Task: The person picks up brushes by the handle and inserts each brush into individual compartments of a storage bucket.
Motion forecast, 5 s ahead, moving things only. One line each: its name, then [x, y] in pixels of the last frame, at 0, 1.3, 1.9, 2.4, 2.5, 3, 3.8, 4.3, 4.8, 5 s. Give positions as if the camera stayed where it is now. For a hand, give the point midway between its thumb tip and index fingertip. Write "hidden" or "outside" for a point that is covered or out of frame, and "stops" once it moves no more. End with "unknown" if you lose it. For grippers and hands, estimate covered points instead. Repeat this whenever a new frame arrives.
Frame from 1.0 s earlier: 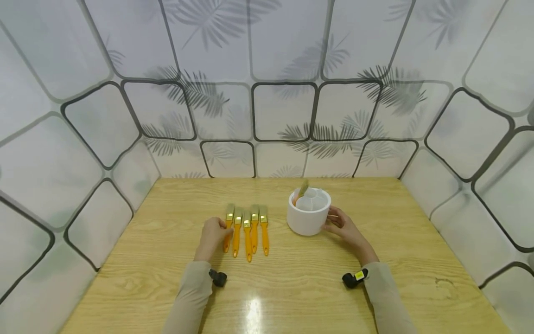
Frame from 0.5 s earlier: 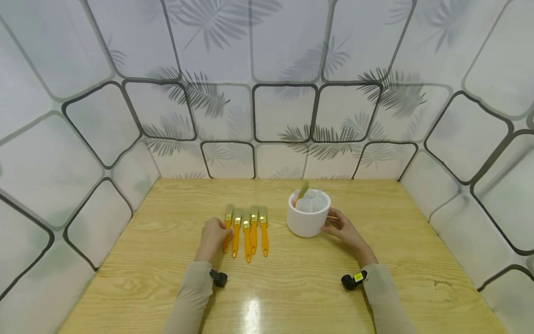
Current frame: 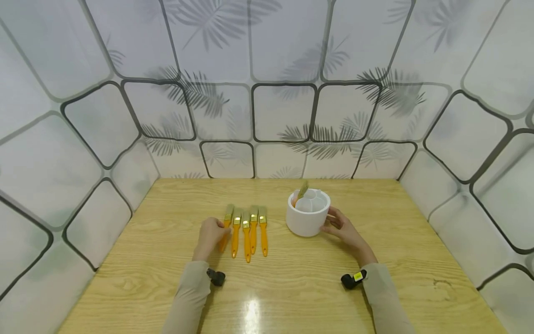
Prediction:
orange-handled paintbrush: [226, 225] [228, 214] [234, 209] [238, 207] [238, 208] [246, 205] [260, 202] [265, 199] [270, 198] [271, 198]
left hand: [227, 229] [228, 216] [234, 215] [238, 213] [239, 213] [246, 210] [260, 207] [265, 206] [270, 204] [272, 204]

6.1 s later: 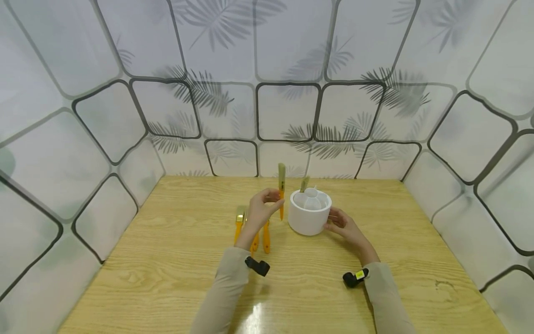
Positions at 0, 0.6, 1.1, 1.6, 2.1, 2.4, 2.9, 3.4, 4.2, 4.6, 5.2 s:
orange-handled paintbrush: [282, 191] [284, 187] [287, 184] [290, 180] [294, 178] [296, 177] [300, 177] [302, 181] [300, 182] [296, 194] [295, 194]
left hand: [282, 197] [286, 192] [288, 189] [291, 185] [293, 183] [295, 182] [300, 183] [301, 185] stops

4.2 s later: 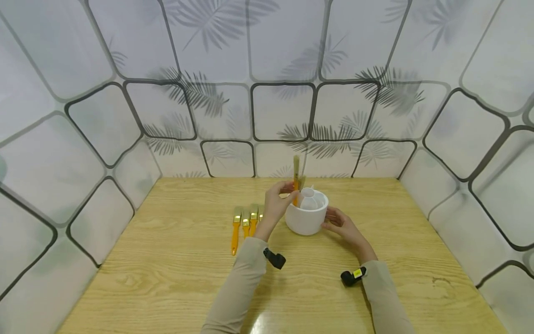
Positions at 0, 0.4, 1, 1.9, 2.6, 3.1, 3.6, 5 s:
orange-handled paintbrush: [296, 182] [292, 194] [291, 194] [291, 194] [290, 193] [288, 188] stops
left hand: [296, 187] [295, 188] [295, 188] [293, 195] [288, 196] [284, 197] [279, 199] [258, 206]

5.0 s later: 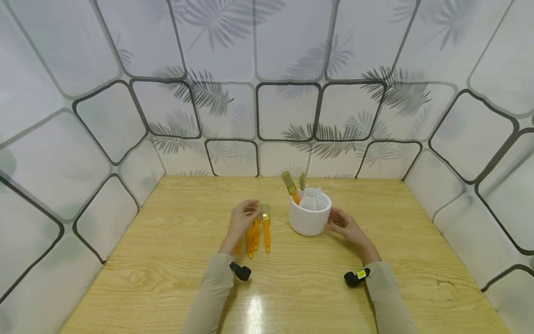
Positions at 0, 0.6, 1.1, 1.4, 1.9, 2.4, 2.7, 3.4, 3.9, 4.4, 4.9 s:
orange-handled paintbrush: [239, 241] [239, 241] [239, 241] [239, 241] [239, 241] [239, 241] [239, 241] [239, 241] [239, 241] [239, 226] [239, 225]
left hand: [261, 206] [256, 207] [252, 208] [250, 209] [246, 211] [244, 212] [244, 213] [243, 216] [240, 221] [239, 224] [240, 227]

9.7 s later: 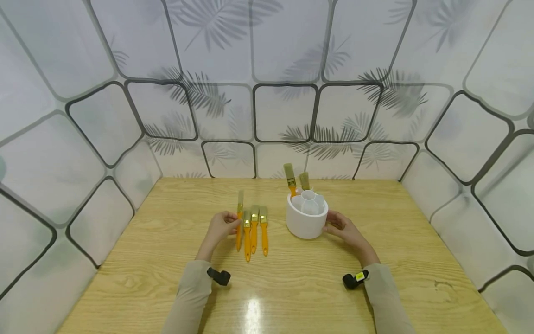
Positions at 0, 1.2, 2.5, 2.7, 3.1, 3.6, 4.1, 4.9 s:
orange-handled paintbrush: [239, 219] [249, 216] [256, 207] [259, 206] [261, 204] [265, 202] [269, 201] [273, 196]
left hand: [240, 220] [249, 217] [258, 210] [260, 210] [262, 208] [266, 206] [270, 204] [274, 200]

